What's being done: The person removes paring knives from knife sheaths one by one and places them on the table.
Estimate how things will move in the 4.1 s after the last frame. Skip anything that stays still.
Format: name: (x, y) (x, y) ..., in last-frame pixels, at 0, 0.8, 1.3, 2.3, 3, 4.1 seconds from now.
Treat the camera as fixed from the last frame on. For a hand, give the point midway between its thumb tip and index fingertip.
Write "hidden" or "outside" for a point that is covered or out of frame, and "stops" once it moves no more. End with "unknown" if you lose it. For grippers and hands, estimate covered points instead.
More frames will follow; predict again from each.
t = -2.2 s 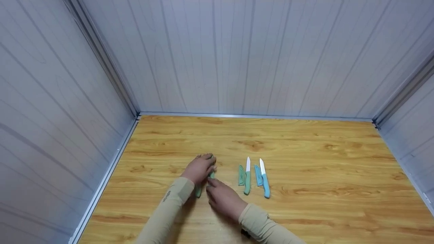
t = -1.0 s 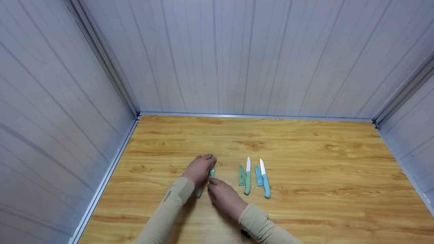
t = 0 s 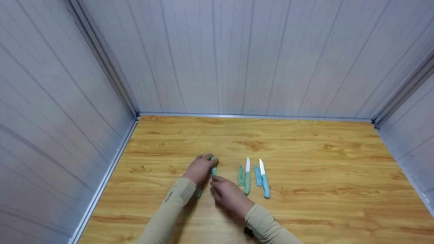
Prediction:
green-handled paring knife: (214, 174) (216, 175) (218, 176) (227, 178) (233, 181) (244, 183)
green knife sheath: (214, 165) (215, 169) (217, 171) (222, 174) (227, 179) (237, 183)
left hand: (212, 162) (212, 163) (212, 164) (214, 168) (221, 178) (233, 181)
right hand: (209, 185) (212, 186) (217, 188) (230, 192) (237, 194) (244, 192)

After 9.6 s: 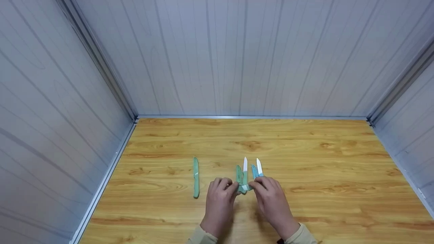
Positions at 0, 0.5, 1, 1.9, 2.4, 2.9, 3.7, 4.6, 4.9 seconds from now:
green-handled paring knife: (248, 188) (248, 187) (249, 187) (251, 187) (253, 187) (253, 187) (255, 187) (261, 185) (262, 186)
right hand: (249, 185) (249, 186) (250, 185) (252, 185) (254, 185) (254, 185) (256, 185) (263, 183) (263, 184)

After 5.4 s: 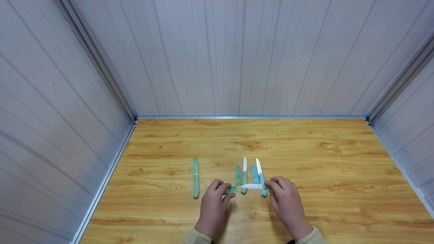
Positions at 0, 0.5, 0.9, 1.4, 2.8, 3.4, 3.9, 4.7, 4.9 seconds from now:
green-handled paring knife: (263, 186) (265, 187) (267, 186) (269, 187) (273, 191) (278, 188) (281, 185) (282, 181) (281, 179)
green knife sheath: (232, 190) (236, 194) (239, 198) (239, 199) (251, 198) (256, 188) (264, 180) (269, 173) (269, 172)
left hand: (232, 190) (237, 193) (239, 196) (241, 198) (249, 194) (253, 183) (260, 175) (265, 170) (265, 169)
right hand: (264, 186) (266, 188) (265, 187) (265, 188) (268, 190) (273, 187) (278, 184) (278, 180) (278, 179)

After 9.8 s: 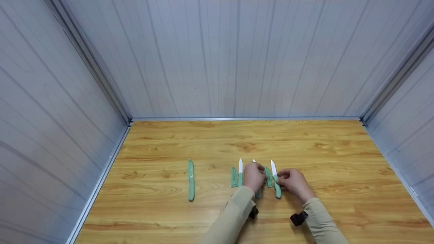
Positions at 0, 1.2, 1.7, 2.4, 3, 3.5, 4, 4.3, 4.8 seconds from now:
left hand: (262, 171) (253, 176) (243, 176) (224, 172) (202, 169) (192, 166) stops
right hand: (275, 177) (274, 179) (260, 181) (236, 189) (217, 196) (204, 200) (198, 204) (192, 203) (188, 201)

